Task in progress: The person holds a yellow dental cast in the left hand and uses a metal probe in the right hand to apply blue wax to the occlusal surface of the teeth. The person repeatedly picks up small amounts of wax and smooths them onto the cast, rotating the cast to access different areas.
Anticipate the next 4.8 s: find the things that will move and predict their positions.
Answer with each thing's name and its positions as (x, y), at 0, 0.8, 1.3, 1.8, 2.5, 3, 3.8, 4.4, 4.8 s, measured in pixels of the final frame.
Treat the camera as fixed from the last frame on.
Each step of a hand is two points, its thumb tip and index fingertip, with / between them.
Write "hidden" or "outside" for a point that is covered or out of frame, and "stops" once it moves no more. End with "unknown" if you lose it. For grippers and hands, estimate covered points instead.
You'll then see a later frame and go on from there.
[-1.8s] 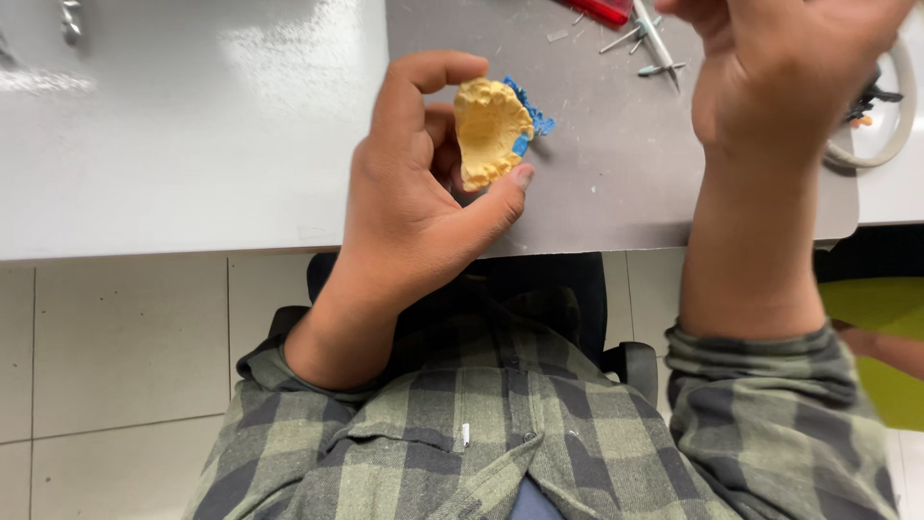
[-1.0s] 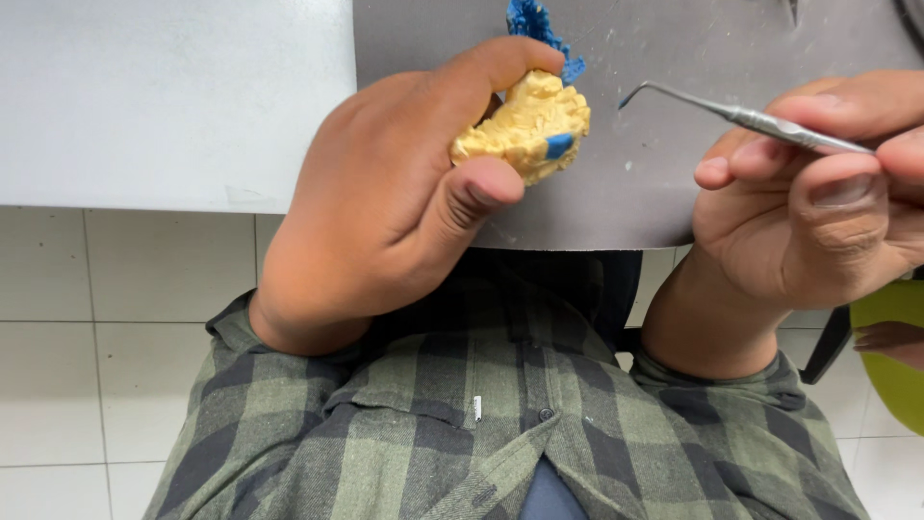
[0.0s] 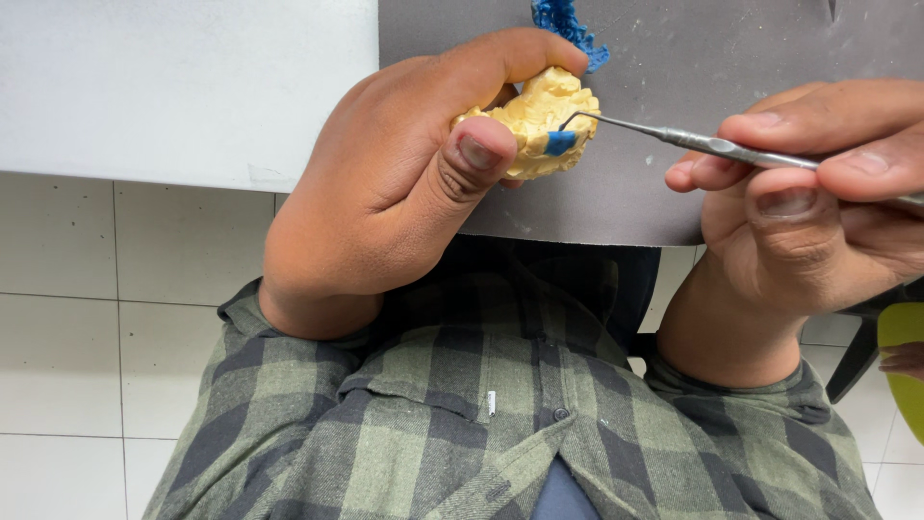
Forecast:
yellow dental cast: (546, 124) (545, 129) (544, 131) (545, 131) (522, 51) (548, 64) outside outside (593, 1)
metal dental probe: (758, 156) (760, 163) (762, 163) (760, 166) (807, 88) (814, 88) outside outside outside
lump of blue wax: (569, 26) (569, 26) (569, 26) (569, 26) (602, 34) (608, 22) outside outside outside
left hand: (446, 165)/(546, 73) (443, 161)/(547, 76) (459, 154)/(551, 80) (459, 153)/(546, 84) (471, 129)/outside (533, 199)/(520, 1) (589, 122)/outside (651, 104)/outside (651, 118)/outside
right hand: (795, 188)/(837, 155) (795, 191)/(840, 163) (800, 191)/(846, 162) (798, 195)/(847, 164) (744, 98)/(766, 91) (738, 67)/(762, 85) outside outside outside

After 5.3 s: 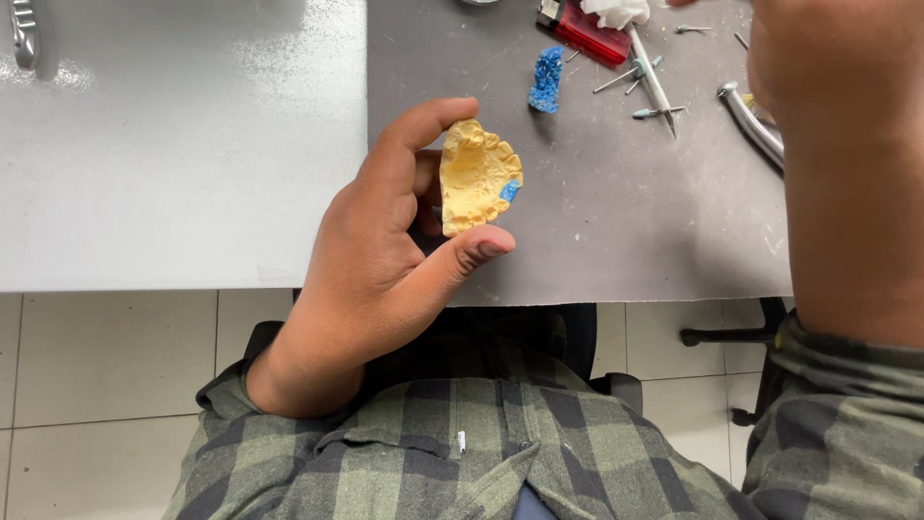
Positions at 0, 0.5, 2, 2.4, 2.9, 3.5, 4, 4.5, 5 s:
yellow dental cast: (478, 176) (483, 181) (469, 181) (470, 181) (469, 185) (469, 186) (497, 193) (455, 180) (462, 189)
metal dental probe: hidden hidden (658, 137) (642, 134) (637, 139) (639, 142) (683, 137) (659, 147) (631, 153)
left hand: (517, 248)/(458, 115) (518, 251)/(465, 114) (374, 232)/(468, 148) (385, 231)/(473, 144) (381, 235)/(470, 147) (389, 236)/(467, 151) (516, 276)/(476, 133) (512, 270)/(425, 139) (502, 271)/(439, 147)
right hand: outside outside (725, 143)/(658, 136) (706, 115)/(637, 142) (699, 114)/(633, 144) (703, 120)/(639, 146) (752, 140)/(687, 132) (724, 152)/(674, 158) (678, 145)/(639, 135)

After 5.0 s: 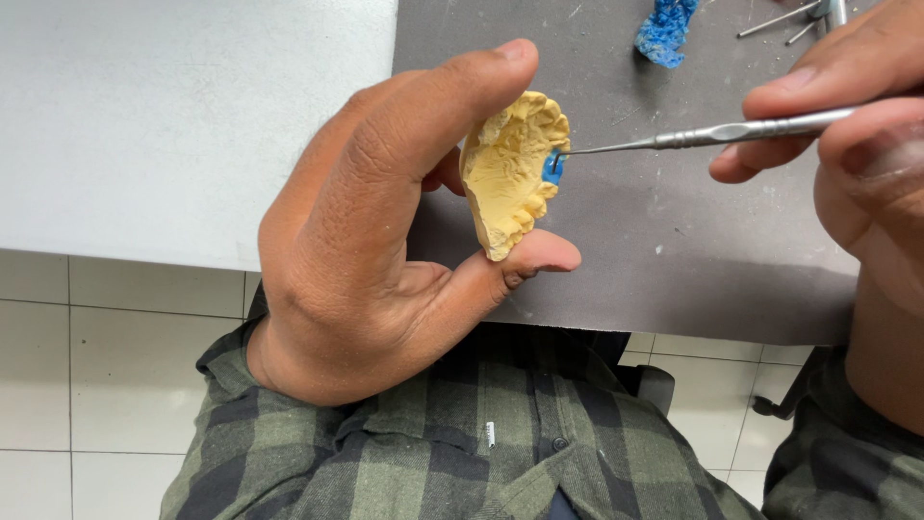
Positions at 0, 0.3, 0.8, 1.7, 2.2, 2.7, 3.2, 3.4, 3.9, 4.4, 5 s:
yellow dental cast: (515, 170) (513, 171) (516, 166) (517, 165) (514, 170) (512, 175) (510, 179) (510, 179) (527, 172) (533, 177) (531, 178)
metal dental probe: (772, 127) (757, 120) (769, 102) (776, 105) (784, 98) (789, 107) (786, 109) (784, 115) (791, 120) (773, 123) (774, 122)
left hand: (551, 285)/(490, 106) (550, 279)/(489, 107) (566, 267)/(480, 108) (585, 274)/(468, 99) (592, 282)/(468, 94) (592, 288)/(460, 91) (588, 292)/(457, 92) (587, 294)/(455, 96) (592, 278)/(498, 89) (593, 265)/(511, 105) (592, 268)/(505, 107)
right hand: (856, 126)/(796, 102) (856, 125)/(828, 89) (868, 91)/(839, 47) (888, 88)/(855, 58) (883, 101)/(856, 71) (875, 115)/(852, 80) (868, 121)/(856, 82) (865, 126)/(850, 83) (861, 122)/(859, 73) (850, 120)/(839, 69) (850, 120)/(834, 72)

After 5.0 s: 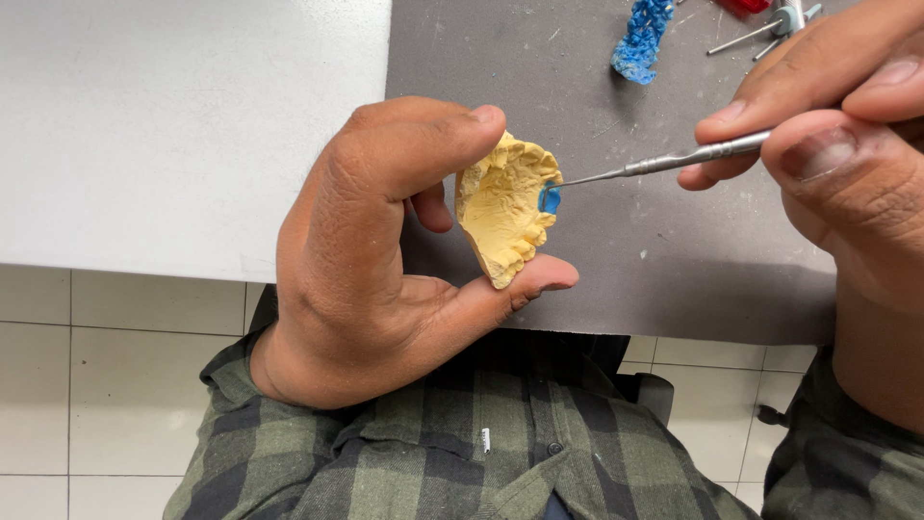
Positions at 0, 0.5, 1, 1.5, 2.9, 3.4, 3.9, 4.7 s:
yellow dental cast: (508, 205) (505, 205) (505, 194) (506, 194) (502, 181) (513, 171) (510, 169) (451, 161)
metal dental probe: (744, 144) (751, 142) (766, 121) (750, 130) hidden hidden hidden hidden
left hand: (573, 289)/(478, 140) (572, 292)/(473, 140) (575, 281)/(476, 124) (574, 281)/(471, 129) (563, 274)/(468, 100) (572, 282)/(476, 99) (561, 289)/(480, 81) (295, 238)/(490, 70)
right hand: (816, 142)/(796, 99) (831, 135)/(815, 92) (839, 121)/(834, 71) (822, 119)/(814, 71) unknown

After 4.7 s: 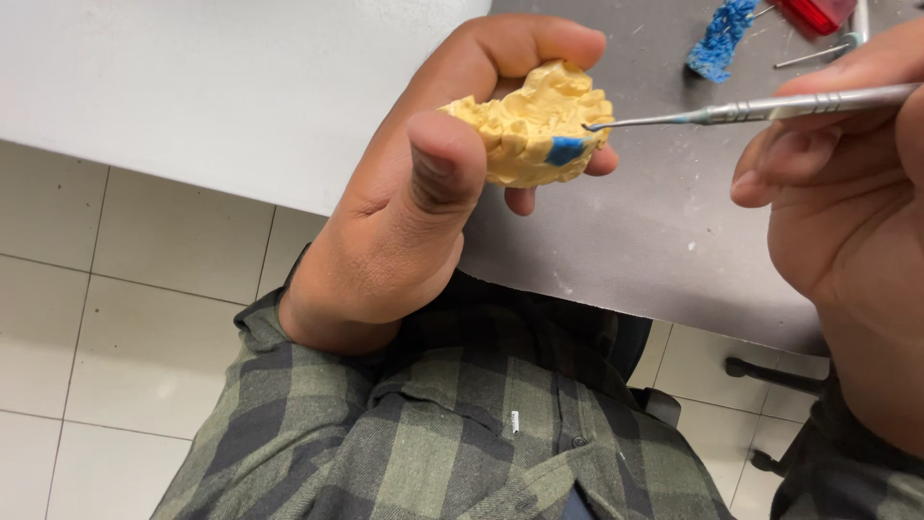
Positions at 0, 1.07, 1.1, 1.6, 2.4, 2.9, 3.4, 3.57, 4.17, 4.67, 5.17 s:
yellow dental cast: (537, 127) (534, 128) (534, 128) (537, 128) (526, 137) (522, 139) (523, 139) (522, 140) (521, 123) (542, 107) (632, 47)
left hand: (427, 150)/(569, 62) (427, 164)/(563, 62) (427, 164)/(563, 62) (433, 174)/(562, 64) (432, 201)/(551, 80) (433, 195)/(550, 78) (433, 195)/(553, 83) (432, 200)/(550, 83) (552, 266)/(480, 36) (598, 216)/(526, 31) (636, 128)/outside
right hand: outside/(811, 124) (901, 103)/(784, 120) (902, 102)/(785, 117) outside/(817, 127) outside/(846, 134) outside/(836, 144) outside/(849, 134) outside/(848, 138) outside outside outside

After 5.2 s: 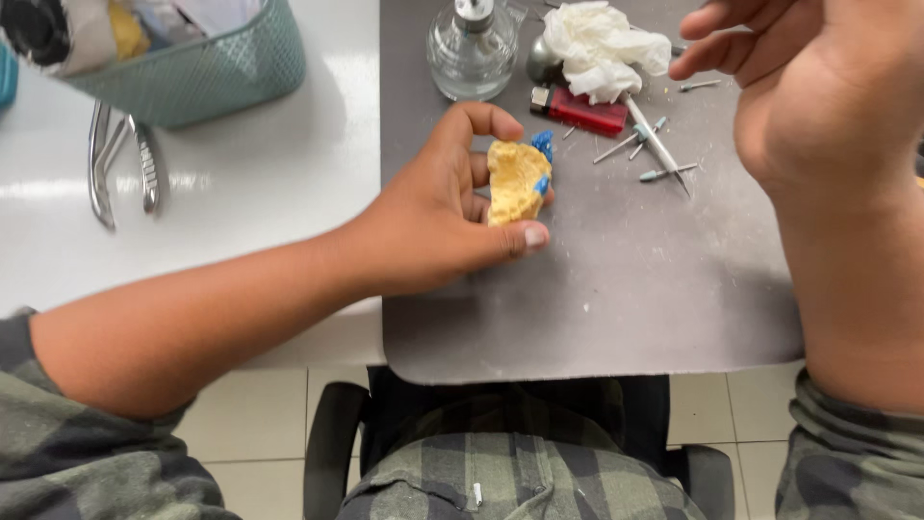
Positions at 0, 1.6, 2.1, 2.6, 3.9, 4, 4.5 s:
yellow dental cast: (517, 182) (522, 253) (524, 289) (528, 280) (540, 290) (535, 290) (467, 168)
metal dental probe: hidden hidden (674, 38) (676, 25) hidden hidden (697, 99)
left hand: (541, 237)/(527, 133) (511, 308)/(575, 233) (505, 344)/(583, 274) (513, 336)/(589, 256) (527, 286)/(578, 253) (525, 280)/(570, 241) (462, 167)/(471, 129)
right hand: (823, 2)/(745, 31) (754, 104)/(726, 97) (641, 53)/(618, 80) (628, 37)/(614, 63) (645, 44)/(626, 70) (672, 54)/(654, 75) (632, 118)/(652, 113)

